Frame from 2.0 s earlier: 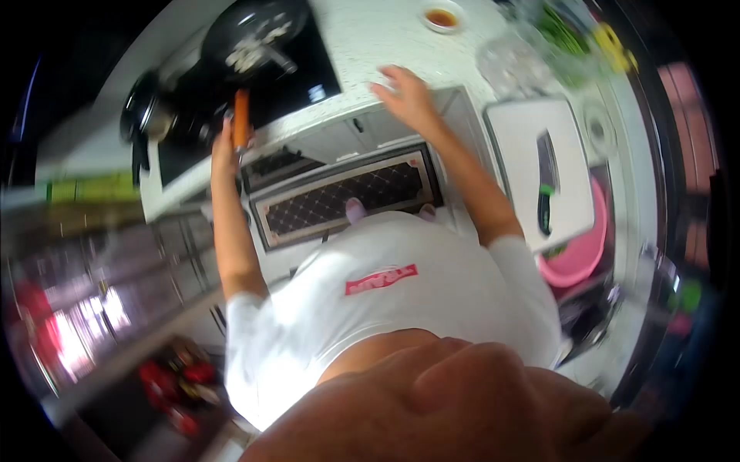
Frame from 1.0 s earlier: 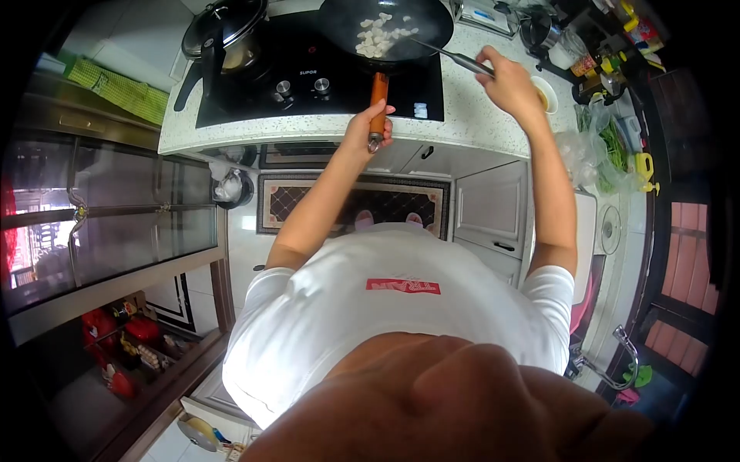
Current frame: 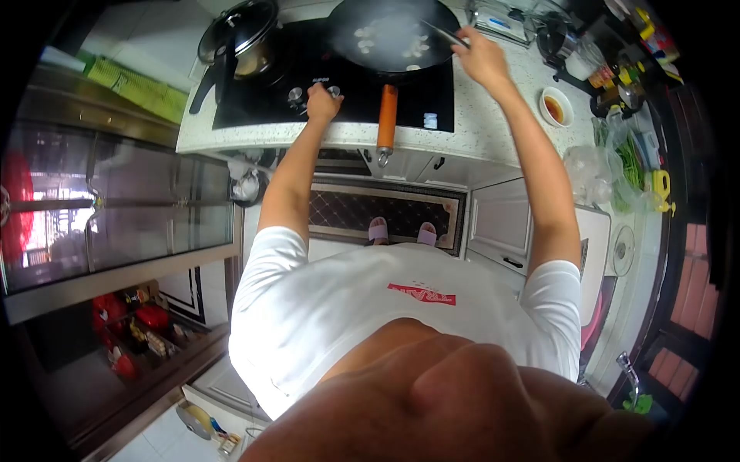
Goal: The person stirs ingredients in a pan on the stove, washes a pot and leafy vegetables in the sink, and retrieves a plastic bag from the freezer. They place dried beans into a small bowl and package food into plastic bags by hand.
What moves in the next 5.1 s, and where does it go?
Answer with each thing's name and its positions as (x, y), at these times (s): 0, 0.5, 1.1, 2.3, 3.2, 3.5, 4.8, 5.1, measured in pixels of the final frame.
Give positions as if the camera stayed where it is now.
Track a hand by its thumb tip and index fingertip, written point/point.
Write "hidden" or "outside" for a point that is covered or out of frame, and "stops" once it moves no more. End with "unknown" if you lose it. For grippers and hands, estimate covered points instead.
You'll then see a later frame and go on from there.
metal spatula: (441, 32) (465, 52) (426, 40) (426, 29) (472, 39) (450, 42) (443, 46) (445, 40)
black wok with orange handle: (393, 33) (393, 33) (411, 36) (397, 35) (396, 33) stops
left hand: (342, 97)/(322, 87) (340, 98)/(331, 87) (391, 119)/(404, 128) stops
right hand: (453, 44)/(459, 36) (508, 62)/(505, 48) (456, 53)/(454, 44) (435, 37)/(440, 25) (493, 54)/(496, 57) (477, 50)/(472, 53) (479, 72)/(481, 62) (459, 51)/(466, 55)

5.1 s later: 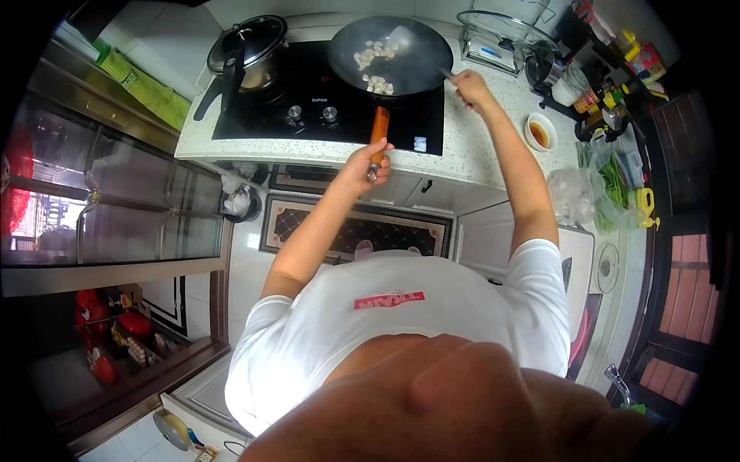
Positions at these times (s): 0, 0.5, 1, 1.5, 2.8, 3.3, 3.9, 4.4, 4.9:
metal spatula: (437, 67) (428, 80) (423, 81) (446, 65) (436, 78) (407, 71) (420, 94) stops
left hand: (383, 139)/(391, 148) (384, 139)/(392, 149) (388, 140)/(393, 149) (389, 140)/(396, 150) (390, 139)/(394, 150) (387, 136)/(392, 148) (389, 180)/(399, 195) (542, 367)/(535, 370) (536, 432)/(534, 430)
right hand: (449, 77)/(455, 81) (474, 97)/(476, 92) (472, 101)/(459, 87) (478, 92)/(479, 82) (481, 110)/(470, 95) (431, 102)/(424, 87) (526, 325)/(522, 323) (533, 452)/(535, 453) (541, 443)/(544, 443)

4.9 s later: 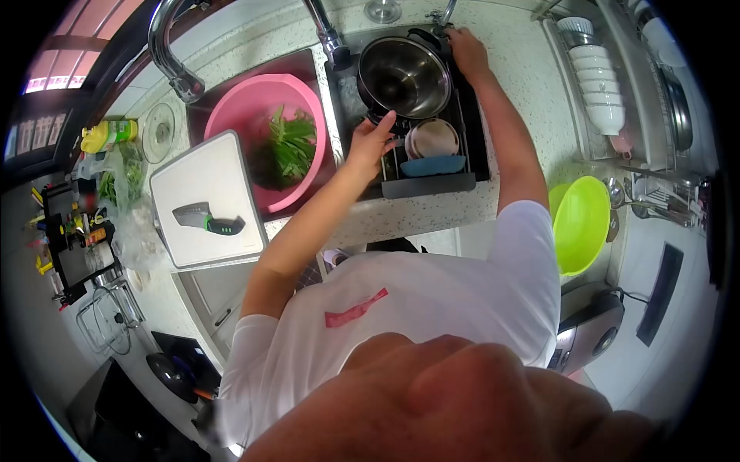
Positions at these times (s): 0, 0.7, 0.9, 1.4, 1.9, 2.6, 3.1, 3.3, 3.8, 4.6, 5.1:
steel pot with two black handles: (404, 79) (358, 118) (289, 191) (210, 372) (233, 422) (206, 408) (210, 409) (212, 411) (210, 414) (205, 412) (210, 417)
left hand: (391, 116)/(389, 121) (294, 168)/(300, 189) (251, 262)/(253, 266) (212, 418)/(216, 414) (243, 455)/(241, 447) (198, 437)/(198, 427) (197, 436)/(199, 427) (198, 436)/(200, 428) (196, 439)/(199, 431) (192, 438)/(194, 429) (190, 437)/(196, 428)
right hand: (450, 40)/(450, 32) (401, 59)/(397, 67) (311, 125)/(311, 132) (190, 347)/(199, 349) (205, 381)/(215, 378) (198, 347)/(201, 343) (200, 342)/(202, 338) (201, 344)/(203, 339) (206, 374)/(208, 374) (210, 397)/(207, 400) (219, 378)/(220, 377)

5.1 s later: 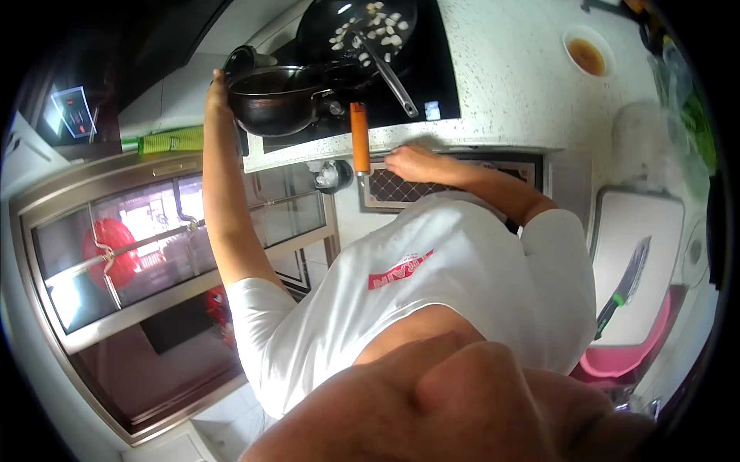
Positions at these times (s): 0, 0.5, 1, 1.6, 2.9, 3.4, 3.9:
steel pot with two black handles: (275, 99) (272, 89) (266, 85) (276, 62) (523, 344) (558, 435) (572, 454)
left hand: (216, 71)/(239, 74) (220, 49)/(238, 58) (225, 32)/(230, 45) outside (501, 334)/(513, 321) (574, 425)/(574, 417) (585, 443)/(579, 443)
right hand: (393, 167)/(393, 168) (444, 166)/(446, 164) (458, 172)/(462, 172) (456, 179)/(460, 178) (560, 348)/(543, 347) (557, 452)/(552, 444) (592, 432)/(586, 427)

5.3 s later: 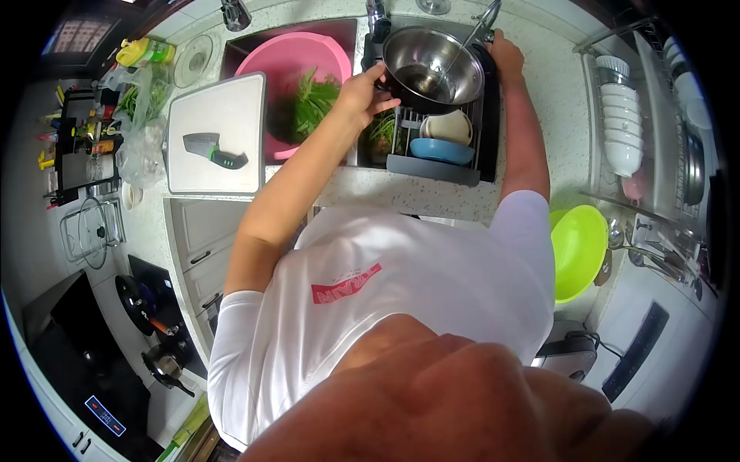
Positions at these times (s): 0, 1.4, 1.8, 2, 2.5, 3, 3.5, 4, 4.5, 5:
steel pot with two black handles: (431, 69) (419, 65) (419, 65) (419, 65) (419, 65) (425, 63) (419, 66) (426, 66) (425, 66) (407, 71)
left hand: (380, 64)/(382, 79) (351, 104)/(356, 117) (270, 225)/(266, 181) (374, 261)/(394, 205) (377, 62)/(360, 67) (398, 56)/(395, 71) (371, 55)/(371, 70) (377, 51)/(377, 70) (376, 50)/(376, 69) (360, 64)/(362, 80)

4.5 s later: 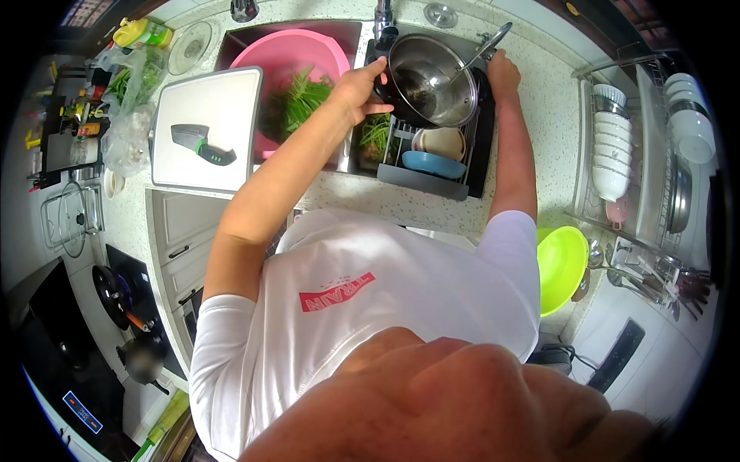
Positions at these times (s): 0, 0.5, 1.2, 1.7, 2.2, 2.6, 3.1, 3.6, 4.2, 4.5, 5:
steel pot with two black handles: (431, 81) (412, 84) (163, 235) (138, 355) hidden hidden hidden hidden (91, 308) (115, 253) (347, 185)
left hand: (384, 59)/(381, 79) (365, 71)/(366, 88) (148, 267)/(144, 263) (129, 383)/(133, 375) unknown
right hand: (494, 59)/(500, 60) (494, 53)/(499, 69) (192, 177)/(207, 190) (153, 289)/(164, 291) (195, 249)/(202, 250) (202, 247)/(210, 247) (204, 247)/(212, 244) (204, 253)/(212, 249) (195, 261)/(201, 261) (159, 258)/(164, 256) (419, 218)/(406, 230)

